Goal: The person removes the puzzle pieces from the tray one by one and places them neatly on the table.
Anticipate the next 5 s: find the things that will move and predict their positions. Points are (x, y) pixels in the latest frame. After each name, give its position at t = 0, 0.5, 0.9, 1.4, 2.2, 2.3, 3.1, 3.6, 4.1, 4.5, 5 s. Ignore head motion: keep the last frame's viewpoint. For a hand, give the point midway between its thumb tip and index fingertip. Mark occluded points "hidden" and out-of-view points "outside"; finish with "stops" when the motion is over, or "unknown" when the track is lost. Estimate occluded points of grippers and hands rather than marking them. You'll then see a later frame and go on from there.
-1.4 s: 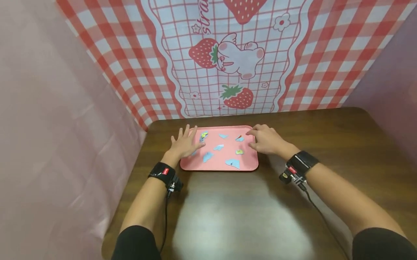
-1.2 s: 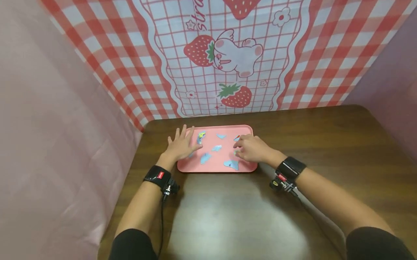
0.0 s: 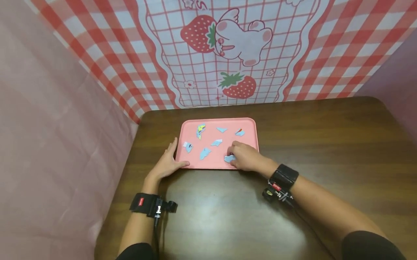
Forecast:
large light blue puzzle piece with a dark mark: (230, 159) (238, 154) (256, 133) (270, 124) stops
right hand: (233, 160) (240, 148) (261, 128) (276, 120) (277, 123) (277, 122) (260, 120) (218, 145) (206, 153) (206, 152) (208, 146)

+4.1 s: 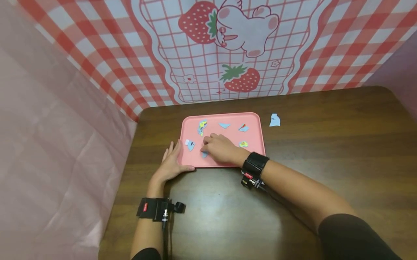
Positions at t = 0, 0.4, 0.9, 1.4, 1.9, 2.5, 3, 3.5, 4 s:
long plain light blue puzzle piece: (205, 154) (205, 152) (206, 145) (216, 137) (226, 130) (248, 123) (261, 119) (280, 117) (287, 118)
right hand: (208, 151) (209, 150) (211, 143) (222, 135) (232, 129) (253, 121) (266, 117) (285, 115) (293, 115)

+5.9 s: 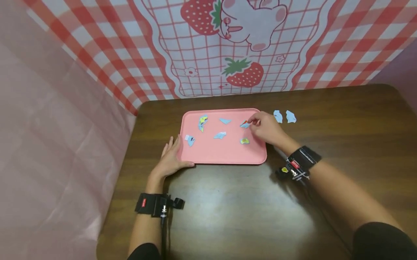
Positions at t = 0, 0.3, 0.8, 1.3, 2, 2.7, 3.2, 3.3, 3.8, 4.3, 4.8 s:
small yellow-green puzzle piece: (244, 141) (244, 141) (244, 141) (244, 141) (249, 135) (265, 126) (284, 117) (288, 115) (301, 114) stops
right hand: (254, 123) (248, 134) (247, 140) (247, 140) (252, 132) (270, 124) (289, 115) (293, 113) (306, 112) (309, 114) (309, 114)

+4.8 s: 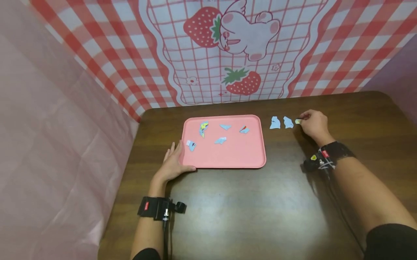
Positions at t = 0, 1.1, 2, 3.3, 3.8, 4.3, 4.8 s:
blue puzzle piece with a red stripe: (244, 130) (244, 130) (242, 129) (265, 119) (285, 116) (301, 115) (312, 118)
right hand: (305, 119) (261, 123) (248, 127) (272, 116) (291, 113) (306, 111) (316, 115)

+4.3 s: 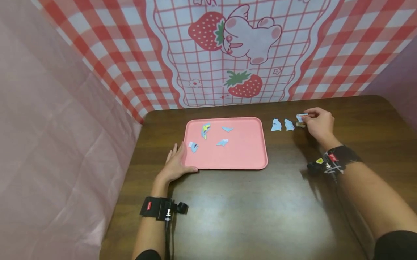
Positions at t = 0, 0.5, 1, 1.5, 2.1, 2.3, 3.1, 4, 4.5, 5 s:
blue puzzle piece with a red stripe: (302, 117) (312, 120) (310, 122) stops
right hand: (306, 114) (317, 118) (315, 121) (314, 120) (316, 120) (319, 117) (307, 108) (249, 129) (235, 139) (227, 140)

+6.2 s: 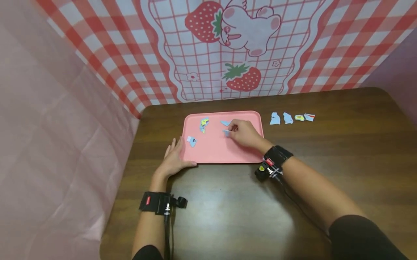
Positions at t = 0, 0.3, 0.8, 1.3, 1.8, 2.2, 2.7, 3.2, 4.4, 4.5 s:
blue puzzle piece with a white tip: (227, 133) (235, 126) (254, 122) (267, 126) (274, 133) (274, 135) stops
right hand: (232, 132) (240, 124) (257, 118) (271, 123) (279, 130) (279, 132) (277, 129) (250, 123) (232, 124) (235, 124)

